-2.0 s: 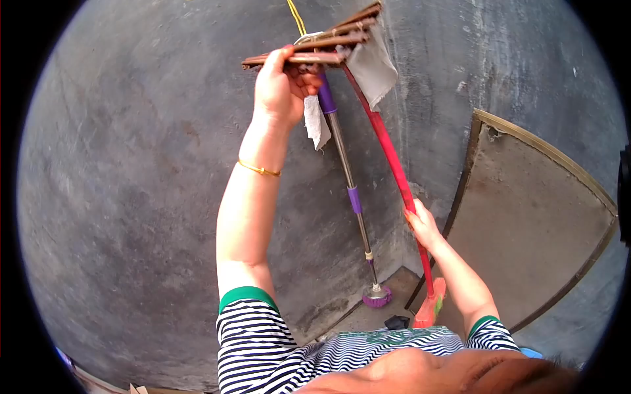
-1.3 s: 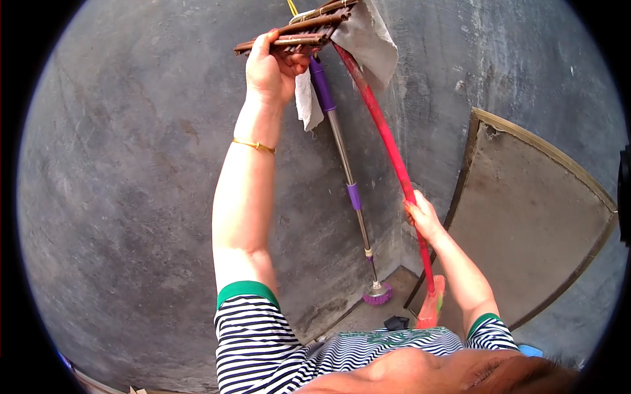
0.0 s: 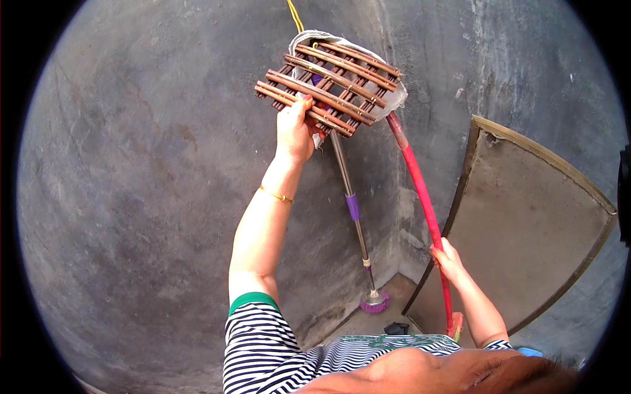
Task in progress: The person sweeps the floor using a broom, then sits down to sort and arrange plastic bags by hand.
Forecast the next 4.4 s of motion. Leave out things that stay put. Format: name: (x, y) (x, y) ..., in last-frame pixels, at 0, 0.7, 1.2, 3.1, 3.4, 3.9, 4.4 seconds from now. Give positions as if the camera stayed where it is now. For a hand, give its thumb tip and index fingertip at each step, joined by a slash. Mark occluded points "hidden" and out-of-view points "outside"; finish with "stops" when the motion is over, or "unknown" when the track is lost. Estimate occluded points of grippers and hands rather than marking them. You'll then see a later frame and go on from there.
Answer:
red broom: (434, 229) (460, 258) outside hidden hidden hidden hidden
wooden lattice rack: (329, 87) (333, 102) (352, 115) hidden hidden hidden hidden
white cloth: (367, 64) (345, 60) (366, 79) hidden hidden hidden hidden
left hand: (306, 98)/(319, 102) (315, 125)/(322, 127) (348, 159)/(337, 150) (543, 387)/(541, 386) unknown
right hand: (434, 247)/(434, 250) (455, 282)/(458, 282) outside unknown

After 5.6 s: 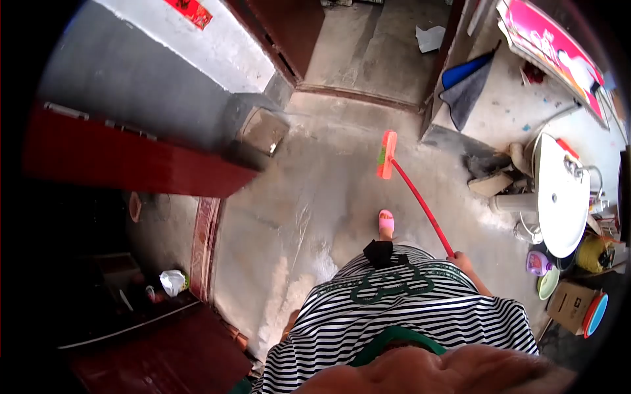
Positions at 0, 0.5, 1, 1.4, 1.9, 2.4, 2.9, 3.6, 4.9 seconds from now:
red broom: (426, 209) (402, 98) (405, 53) (408, 22) (413, 3) outside outside outside outside
left hand: (304, 309)/(303, 312) (282, 219)/(282, 222) (272, 69)/(274, 72) (286, 51)/(286, 54) (302, 18)/(302, 21) outside outside outside outside
right hand: (448, 257)/(451, 259) (421, 133)/(423, 137) (418, 84)/(421, 86) (414, 43)/(416, 45) (411, 14)/(413, 17) outside outside outside outside

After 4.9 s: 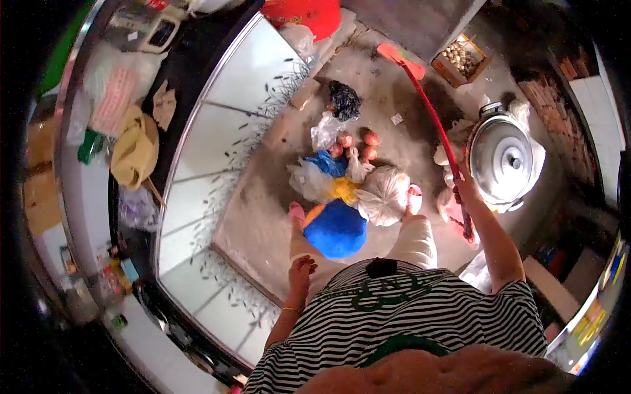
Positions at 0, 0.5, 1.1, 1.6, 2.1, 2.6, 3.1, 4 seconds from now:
red broom: (442, 133) (402, 150) (354, 82) (388, 90) (365, 93) (348, 94) (386, 122) (375, 94)
black plastic bag: (343, 100) (343, 100) (343, 100) (343, 100) (343, 100) (343, 100) (348, 118) (354, 121)
left hand: (306, 262)/(309, 258) (269, 235)/(271, 231) (275, 219)/(277, 217) (281, 215)/(277, 206) (283, 217)/(280, 212) stops
right hand: (455, 183)/(456, 167) (410, 192)/(412, 178) (355, 87)/(356, 83) (400, 120)/(399, 107) (377, 113)/(376, 103) (351, 115)/(356, 105) (413, 153)/(411, 138) (401, 115)/(395, 104)

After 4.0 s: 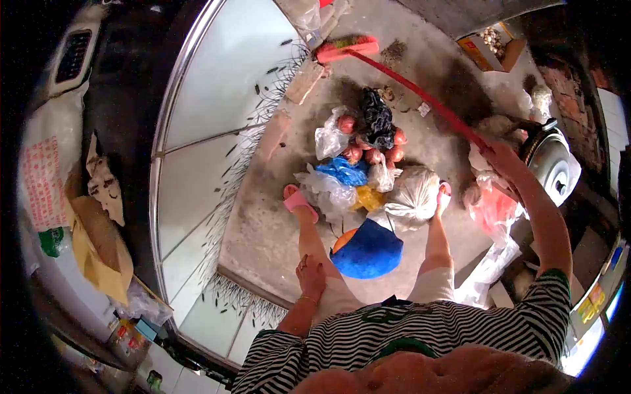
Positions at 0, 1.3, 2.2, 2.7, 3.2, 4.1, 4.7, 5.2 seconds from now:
red broom: (444, 112) (467, 97) (476, 76) (513, 157) (473, 122) (457, 66) (510, 138) (491, 188)
right hand: (482, 153)/(474, 134) (500, 144)/(495, 131) (494, 106)/(490, 91) (528, 202)/(528, 188) (485, 159)/(486, 146) (472, 93)/(467, 89) (519, 178)/(519, 166) (501, 233)/(504, 219)

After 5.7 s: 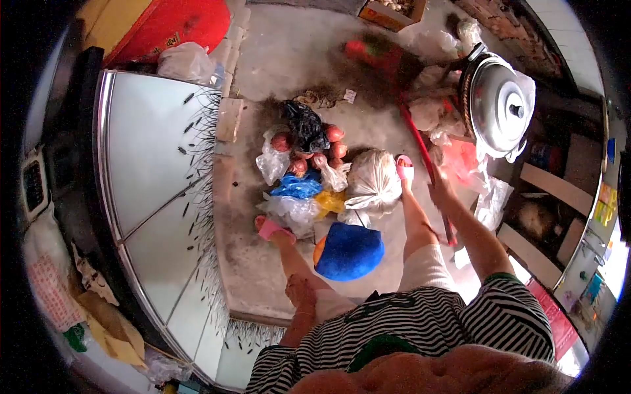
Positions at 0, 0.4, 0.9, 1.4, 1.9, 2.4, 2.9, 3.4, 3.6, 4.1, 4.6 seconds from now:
red broom: (422, 148) (449, 159) (411, 161) (412, 126) (398, 171) (365, 154) (368, 129) (366, 153) (362, 110) (344, 84) (375, 91)
black plastic bag: (305, 126) (305, 126) (305, 126) (305, 126) (295, 149) (299, 142) (299, 142) (303, 135) stops
left hand: (304, 281)/(300, 278) (306, 281)/(299, 275) (304, 282)/(300, 279) (305, 282)/(297, 276) (303, 282)/(296, 277) (303, 283)/(292, 278) (306, 280)/(297, 275) (296, 241)/(285, 233) (311, 236)/(301, 226) (330, 255)/(321, 244) (332, 259)/(322, 249)
right hand: (432, 184)/(434, 161) (473, 208)/(474, 189) (436, 209)/(435, 184) (439, 171)/(434, 147) (454, 218)/(445, 193) (392, 188)/(384, 171) (403, 171)/(395, 149) (420, 193)/(416, 180) (403, 144)/(396, 130) (387, 106)/(372, 88) (426, 107)/(419, 95)

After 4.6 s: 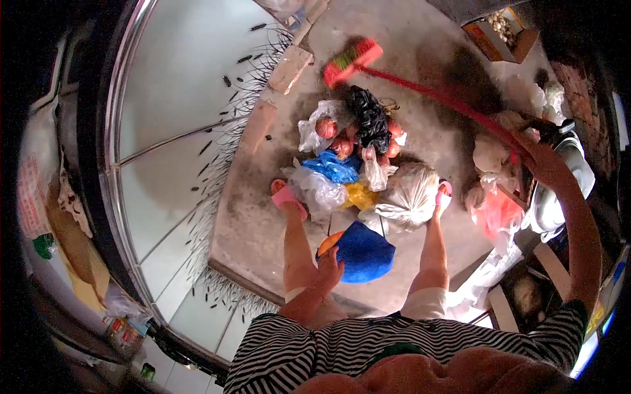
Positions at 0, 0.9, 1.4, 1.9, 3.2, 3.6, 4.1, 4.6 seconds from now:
red broom: (473, 115) (392, 129) (437, 114) (415, 133) (434, 166) (465, 173) (434, 159) (471, 178)
left hand: (342, 261)/(336, 246) (338, 265)/(333, 252) (339, 264)/(333, 252) (338, 264)/(332, 251) (339, 263)/(335, 251) (368, 275)/(365, 262) (368, 282)/(366, 269) (370, 283)/(366, 270)
right hand: (515, 160)/(514, 144) (407, 173)/(405, 175) (469, 161)/(471, 161) (435, 179)/(439, 179) (451, 227)/(456, 201) (486, 251)/(490, 226) (446, 214)/(452, 191) (479, 247)/(480, 239)

